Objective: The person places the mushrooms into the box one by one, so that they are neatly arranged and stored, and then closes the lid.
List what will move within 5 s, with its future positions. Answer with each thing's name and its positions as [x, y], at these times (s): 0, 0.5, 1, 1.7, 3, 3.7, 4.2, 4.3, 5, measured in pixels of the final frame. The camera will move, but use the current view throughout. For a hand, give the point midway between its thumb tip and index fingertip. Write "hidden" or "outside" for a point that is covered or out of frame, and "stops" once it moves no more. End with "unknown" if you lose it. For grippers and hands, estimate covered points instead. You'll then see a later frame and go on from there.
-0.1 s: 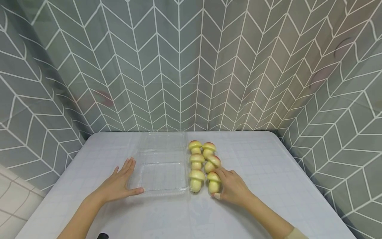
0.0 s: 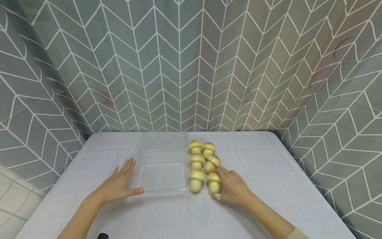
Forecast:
yellow toy mushroom with red-tipped cap: [214, 183] [220, 172] [222, 161] [208, 153] [172, 152] [156, 152] [147, 154] [146, 156] [142, 162]
right hand: [212, 185] [219, 175] [221, 164] [207, 156] [170, 154] [153, 155] [144, 158] [143, 159] [140, 163]

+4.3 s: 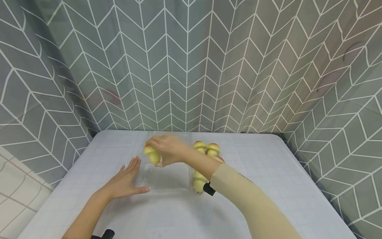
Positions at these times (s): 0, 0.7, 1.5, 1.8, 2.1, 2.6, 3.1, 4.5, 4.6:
yellow toy mushroom with red-tipped cap: [152, 154] [148, 161] [152, 167] stops
right hand: [149, 157] [146, 161] [149, 166] [150, 165] [148, 159] [166, 152] [184, 147] [217, 153] [217, 155]

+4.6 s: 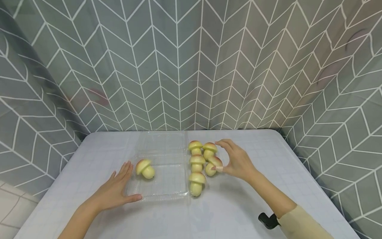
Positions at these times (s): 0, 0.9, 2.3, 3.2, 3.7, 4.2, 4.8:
yellow toy mushroom with red-tipped cap: [213, 166] [213, 166] [217, 167] [211, 150] [196, 148] [180, 150] [165, 153]
right hand: [213, 157] [210, 167] [216, 169] [210, 151] [193, 149] [177, 151] [161, 154]

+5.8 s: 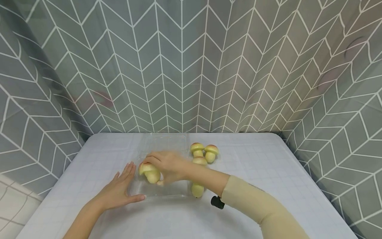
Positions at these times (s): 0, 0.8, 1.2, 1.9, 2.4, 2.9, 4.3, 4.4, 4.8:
yellow toy mushroom with red-tipped cap: [151, 173] [149, 190] stops
right hand: [148, 175] [147, 192] [146, 191] [158, 174] [171, 165] [188, 157] [200, 181] [200, 182] [197, 187]

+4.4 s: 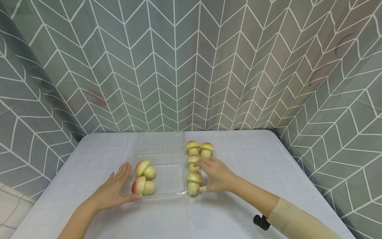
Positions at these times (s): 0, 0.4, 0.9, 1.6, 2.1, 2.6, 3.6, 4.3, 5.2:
yellow toy mushroom with red-tipped cap: [194, 183] [194, 183] [194, 187] [201, 187] [206, 173] [213, 154] [208, 148] [196, 147] [180, 150]
right hand: [195, 180] [192, 185] [191, 190] [198, 188] [206, 175] [213, 157] [208, 149] [195, 148] [178, 150]

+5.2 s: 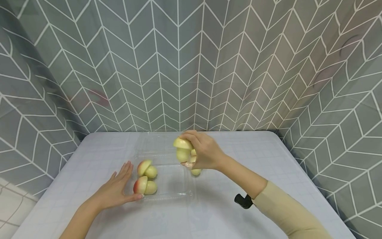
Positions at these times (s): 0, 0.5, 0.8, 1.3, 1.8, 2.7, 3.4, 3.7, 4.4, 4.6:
yellow toy mushroom with red-tipped cap: [183, 150] [172, 153] [167, 157] [161, 165] [163, 169] stops
right hand: [180, 151] [169, 154] [164, 157] [158, 167] [159, 170] [162, 171] [162, 168] [168, 163] [184, 158] [187, 157]

